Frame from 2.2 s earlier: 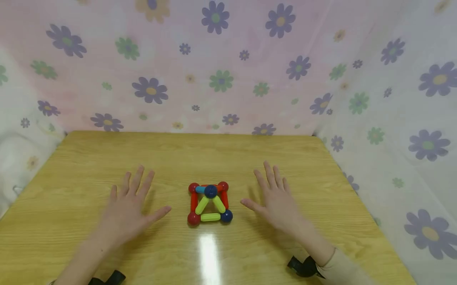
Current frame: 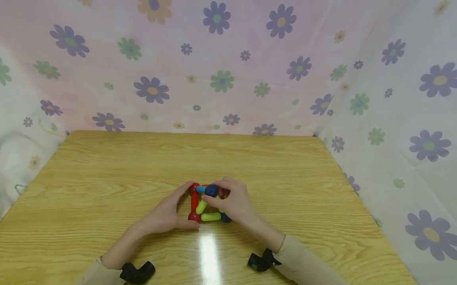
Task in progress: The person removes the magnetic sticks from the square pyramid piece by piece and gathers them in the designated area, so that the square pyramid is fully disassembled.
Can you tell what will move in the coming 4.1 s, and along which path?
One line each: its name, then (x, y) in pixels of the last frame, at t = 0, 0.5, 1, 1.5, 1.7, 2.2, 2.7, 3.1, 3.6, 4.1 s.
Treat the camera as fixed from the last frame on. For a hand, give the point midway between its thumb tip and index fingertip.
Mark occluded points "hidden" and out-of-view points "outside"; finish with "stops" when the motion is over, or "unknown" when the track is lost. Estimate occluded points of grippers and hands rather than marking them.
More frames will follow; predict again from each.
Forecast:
dark blue magnetic ball: (211, 190) (211, 191) (211, 191) (212, 191) (213, 191) (213, 191) (213, 188) (216, 185) (221, 178) (221, 158)
right hand: (209, 196) (209, 196) (208, 197) (209, 196) (209, 195) (209, 193) (211, 191) (214, 187) (220, 179) (222, 159)

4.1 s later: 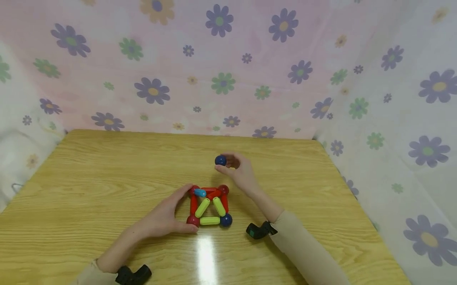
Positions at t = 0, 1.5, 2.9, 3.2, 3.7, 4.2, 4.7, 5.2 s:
dark blue magnetic ball: (221, 161) (224, 145) (221, 143) (220, 143) (219, 142) (215, 143) stops
right hand: (222, 162) (228, 144) (225, 142) (225, 143) (225, 143) (231, 140) (237, 154) (231, 181)

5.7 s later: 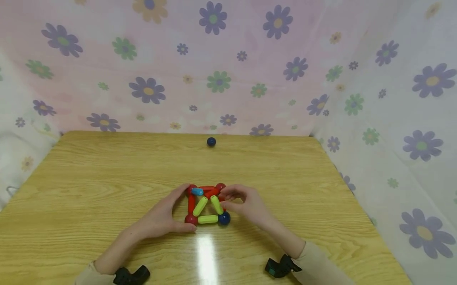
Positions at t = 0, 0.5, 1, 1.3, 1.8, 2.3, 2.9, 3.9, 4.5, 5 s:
yellow-green magnetic stick: (217, 205) (216, 204) (217, 205) (223, 202) (234, 206) (236, 210) (237, 212) (239, 209) (238, 200) (240, 194)
right hand: (224, 200) (222, 207) (221, 209) (223, 206) (231, 212) (231, 216) (232, 217) (233, 215) (234, 204) (240, 194)

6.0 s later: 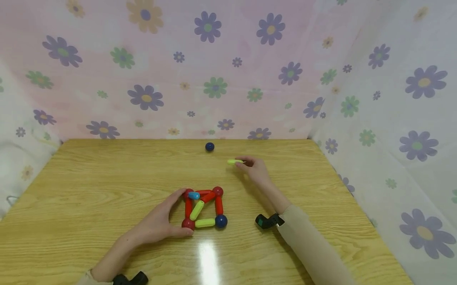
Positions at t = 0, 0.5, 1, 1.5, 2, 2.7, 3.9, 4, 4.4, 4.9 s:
right hand: (239, 161) (240, 155) (240, 155) (240, 156) (241, 156) (245, 151) (215, 191) (215, 193) (213, 197) (212, 198)

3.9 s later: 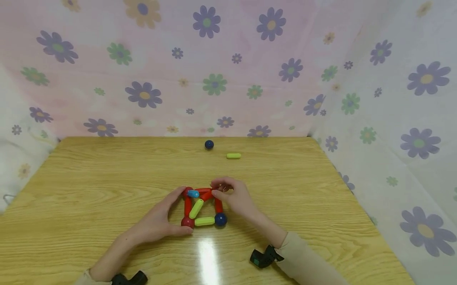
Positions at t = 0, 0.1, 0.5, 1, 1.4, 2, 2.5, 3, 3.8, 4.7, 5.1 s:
red magnetic stick: (207, 196) (207, 196) (207, 195) (208, 196) (214, 192) (221, 189) (228, 185) (232, 187) (233, 190) (237, 173) (235, 165)
right hand: (215, 189) (215, 191) (212, 196) (211, 197) (214, 195) (220, 191) (226, 189) (229, 189) (227, 192) (234, 173) (233, 165)

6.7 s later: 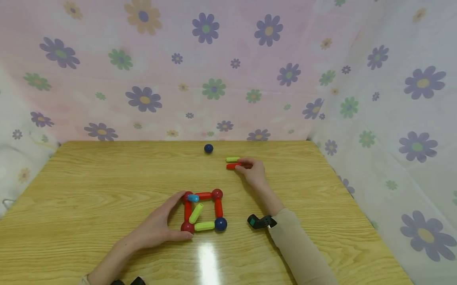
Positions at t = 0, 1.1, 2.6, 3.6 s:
right hand: (240, 164) (244, 164) (210, 194) (203, 210)

